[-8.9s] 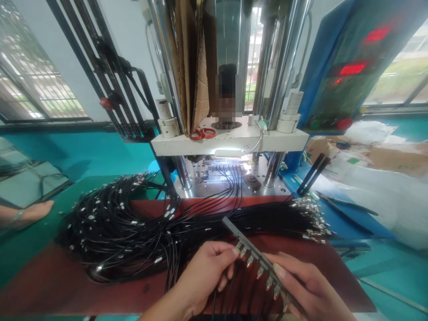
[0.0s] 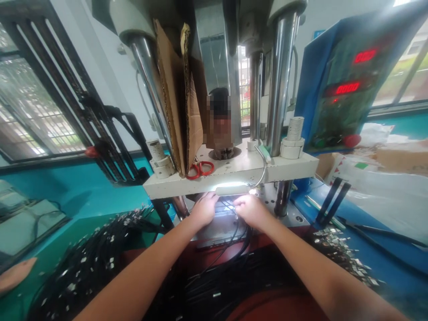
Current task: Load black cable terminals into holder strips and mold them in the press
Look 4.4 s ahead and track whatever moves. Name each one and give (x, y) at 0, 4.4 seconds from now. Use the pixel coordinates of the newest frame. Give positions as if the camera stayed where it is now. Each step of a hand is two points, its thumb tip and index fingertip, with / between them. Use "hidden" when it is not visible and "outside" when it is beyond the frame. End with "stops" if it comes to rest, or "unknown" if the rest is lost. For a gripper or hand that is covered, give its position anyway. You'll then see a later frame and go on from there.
small bunch of black cables: (235, 235) (242, 228)
left hand: (213, 204)/(222, 197) (217, 262)/(238, 246)
right hand: (239, 208)/(235, 212) (244, 201)/(237, 198)

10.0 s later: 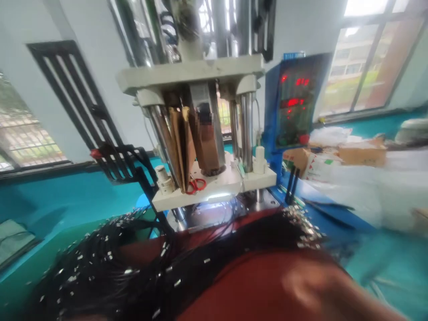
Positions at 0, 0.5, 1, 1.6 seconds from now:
small bunch of black cables: (217, 232) (217, 232) (219, 223) (213, 220)

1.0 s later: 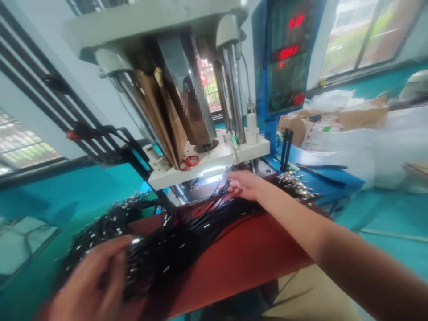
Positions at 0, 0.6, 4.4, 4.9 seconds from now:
small bunch of black cables: (215, 194) (207, 190) stops
small bunch of black cables: hidden (224, 205) hidden (218, 198)
right hand: (224, 177)/(226, 180) (238, 209)/(229, 197) unknown

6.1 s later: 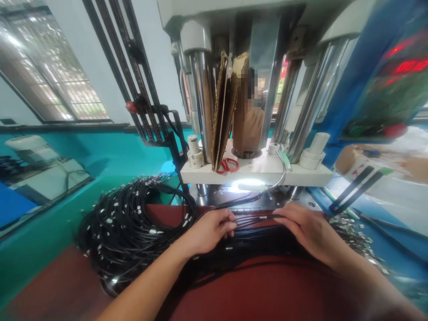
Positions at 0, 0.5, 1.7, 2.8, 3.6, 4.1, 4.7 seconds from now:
small bunch of black cables: (254, 218) (255, 221) (255, 225) (251, 217) (269, 211) (275, 214) (282, 202)
left hand: (237, 225)/(236, 228) (237, 242)/(244, 232) (243, 230)/(244, 222) (239, 220)/(240, 221) (238, 218)/(233, 227) (241, 233)/(234, 242) (293, 215)/(294, 208)
right hand: (282, 218)/(274, 215) (286, 220)/(275, 214) (276, 225)/(272, 224) (269, 223)/(266, 215) (334, 205)/(310, 194) (352, 196)/(328, 196) (373, 195)/(308, 164)

